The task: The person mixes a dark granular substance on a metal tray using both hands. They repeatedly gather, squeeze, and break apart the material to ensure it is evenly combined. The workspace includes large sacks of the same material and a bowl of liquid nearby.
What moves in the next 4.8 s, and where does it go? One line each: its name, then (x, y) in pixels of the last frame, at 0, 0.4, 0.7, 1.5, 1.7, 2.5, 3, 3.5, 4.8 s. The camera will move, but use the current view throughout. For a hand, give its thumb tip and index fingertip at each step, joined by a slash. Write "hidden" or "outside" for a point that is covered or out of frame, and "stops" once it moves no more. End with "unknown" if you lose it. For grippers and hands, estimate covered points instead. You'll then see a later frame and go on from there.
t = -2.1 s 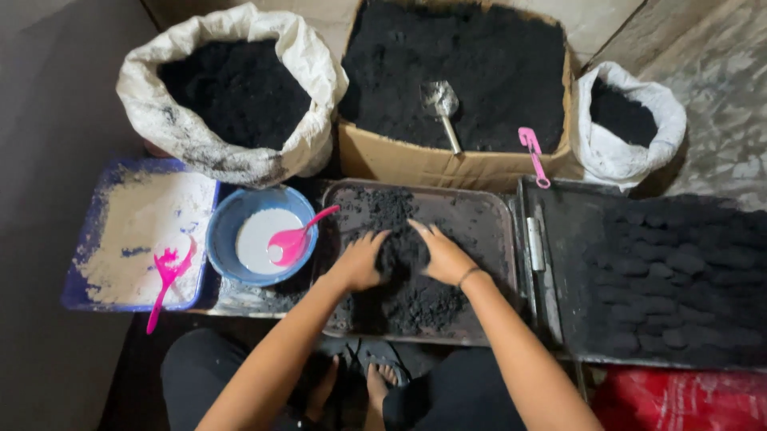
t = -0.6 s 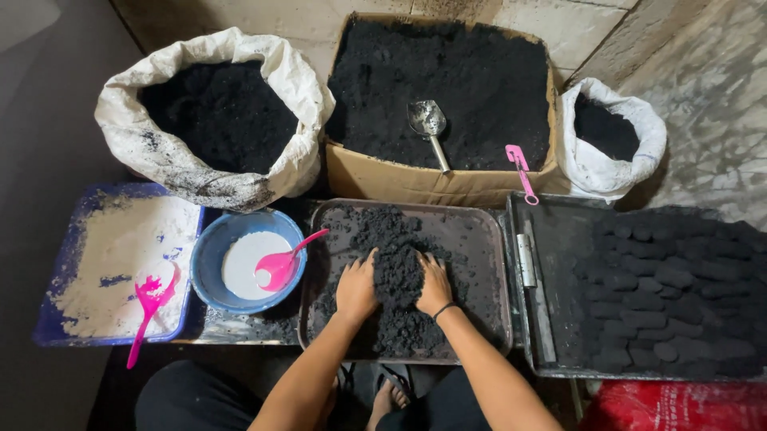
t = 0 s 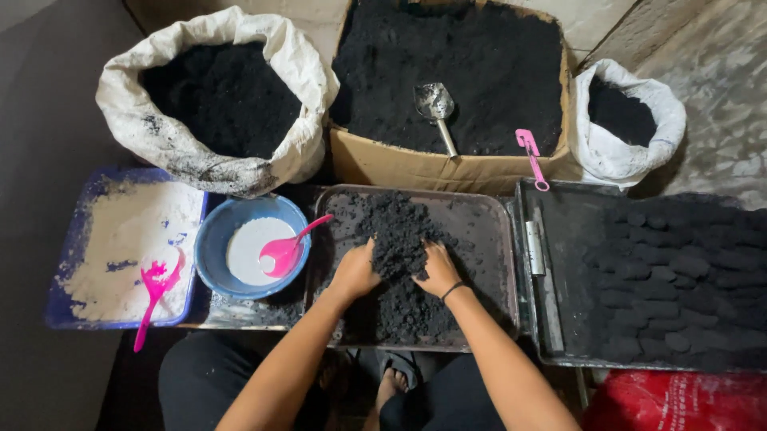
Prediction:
left hand: (375, 274)/(374, 228) (373, 285)/(381, 227) (348, 320)/(349, 247) (385, 287)/(385, 283) (393, 284)/(397, 266) (388, 274)/(393, 246) (389, 264)/(386, 239) (374, 251)/(379, 224) (384, 241)/(385, 236)
right hand: (418, 276)/(416, 243) (421, 279)/(422, 231) (435, 313)/(450, 255) (422, 294)/(433, 245) (411, 294)/(419, 253) (409, 277)/(414, 270) (428, 271)/(428, 250) (423, 249)/(428, 225) (419, 247)/(417, 229)

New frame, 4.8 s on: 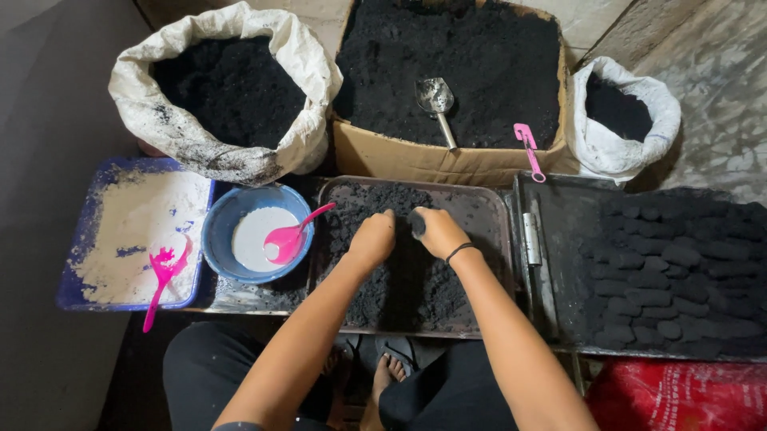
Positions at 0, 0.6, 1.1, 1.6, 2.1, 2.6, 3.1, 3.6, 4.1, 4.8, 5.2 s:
pile of damp black granular mixture: (401, 249) (403, 250) (402, 249) (393, 255) (398, 246) (398, 243) (397, 239) (389, 239) (389, 241) (394, 241) (390, 246)
left hand: (385, 230)/(386, 225) (389, 231)/(393, 217) (411, 232)/(408, 202) (345, 326)/(350, 247) (376, 292)/(380, 231) (364, 255)/(376, 229) (387, 267)/(387, 203) (380, 305)/(373, 238) (380, 276)/(372, 235) (380, 273)/(373, 220) (380, 297)/(358, 231)
right hand: (419, 234)/(417, 218) (423, 221)/(420, 202) (407, 227)/(413, 197) (439, 332)/(446, 261) (416, 302)/(421, 237) (428, 258)/(418, 229) (406, 255)/(417, 207) (399, 294)/(406, 232) (397, 263)/(399, 222) (401, 252)/(407, 209) (375, 260)/(386, 201)

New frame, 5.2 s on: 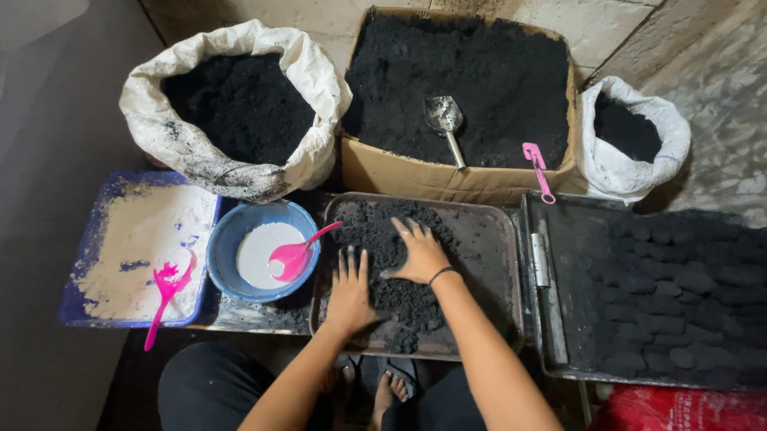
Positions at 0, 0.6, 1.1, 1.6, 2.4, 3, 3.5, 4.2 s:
left hand: (385, 318)/(364, 250) (380, 292)/(376, 253) (385, 287)/(354, 225) (406, 266)/(380, 225) (375, 239)/(355, 212) (375, 230)/(375, 213) (377, 232)/(353, 204) (372, 206)/(362, 191)
right hand: (381, 279)/(393, 219) (397, 273)/(402, 247) (432, 322)/(458, 252) (406, 300)/(432, 241) (457, 273)/(467, 241) (438, 243)/(438, 222) (482, 235)/(491, 217) (463, 225)/(478, 209)

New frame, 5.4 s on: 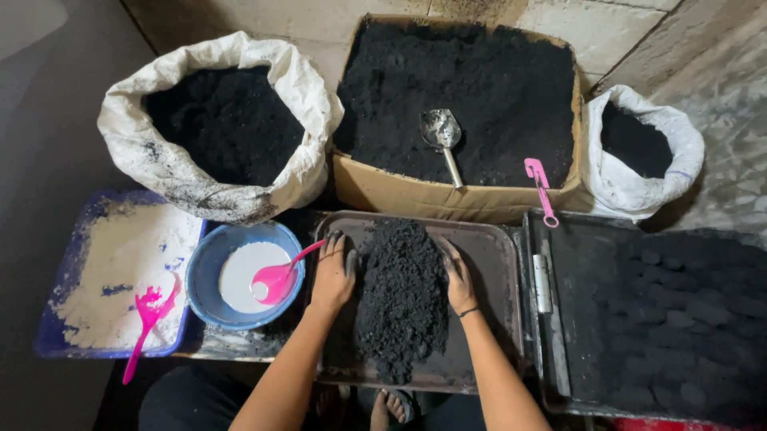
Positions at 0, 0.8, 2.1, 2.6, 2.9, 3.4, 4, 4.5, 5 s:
left hand: (355, 254)/(344, 236) (366, 315)/(359, 291) (343, 276)/(330, 253) (386, 241)/(380, 222) (377, 226)/(379, 217) (380, 223)/(383, 212) (383, 220)/(387, 214) (377, 218)/(379, 219) (381, 217)/(389, 213)
right hand: (444, 253)/(438, 236) (451, 272)/(443, 252) (443, 272)/(438, 252) (430, 263)/(435, 243) (431, 244)/(429, 225) (423, 234)/(416, 221) (413, 220)/(412, 213) (417, 219)/(420, 216) (409, 217)/(406, 217)

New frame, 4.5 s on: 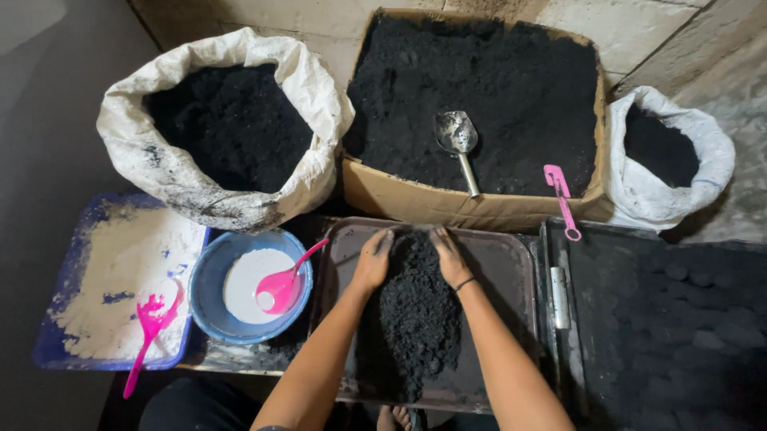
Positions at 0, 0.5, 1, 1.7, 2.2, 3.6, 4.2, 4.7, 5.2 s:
pile of damp black granular mixture: (416, 309) (416, 308) (413, 312) (414, 317) (407, 322) (406, 311) (407, 317) stops
left hand: (389, 230)/(391, 229) (393, 229)/(402, 223) (389, 237)/(394, 238) (393, 238)/(395, 239) (413, 319)/(408, 280) (383, 354)/(368, 294) (369, 360)/(342, 308) (362, 333)/(357, 305) (357, 401)/(366, 319)
right hand: (431, 229)/(432, 224) (422, 229)/(418, 226) (411, 234)/(413, 232) (404, 247)/(405, 243) (416, 332)/(404, 288) (411, 341)/(434, 301) (393, 408)/(381, 373) (396, 326)/(396, 295) (419, 387)/(427, 332)

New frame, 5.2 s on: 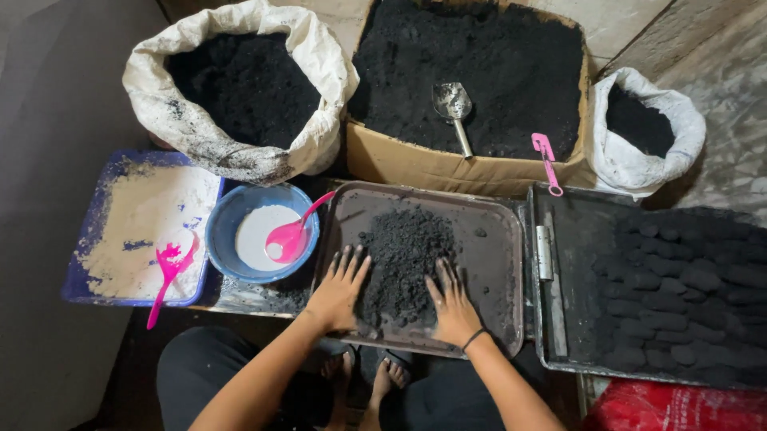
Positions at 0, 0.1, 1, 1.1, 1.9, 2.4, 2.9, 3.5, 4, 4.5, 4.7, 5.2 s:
pile of damp black granular mixture: (404, 263) (406, 262) (414, 259) (413, 259) (406, 256) (407, 255) (409, 253) (413, 251) (414, 246) (409, 260) (404, 257) (409, 253)
left hand: (361, 329)/(369, 257) (380, 325)/(371, 250) (409, 315)/(386, 239) (398, 322)/(381, 245) (411, 293)/(392, 237) (415, 293)/(392, 235) (396, 284)/(392, 238) (422, 262)/(415, 234) (406, 252)/(402, 243) (393, 270)/(389, 235) (381, 272)/(384, 241) (389, 265)/(388, 242)
right hand: (416, 326)/(424, 272) (417, 311)/(425, 264) (452, 234)/(453, 221) (472, 234)/(479, 217) (396, 275)/(416, 234) (419, 265)/(420, 233) (423, 297)/(434, 255) (417, 281)/(429, 244) (421, 273)/(429, 254) (416, 280)/(437, 246) (398, 295)/(410, 242) (404, 286)/(406, 240)

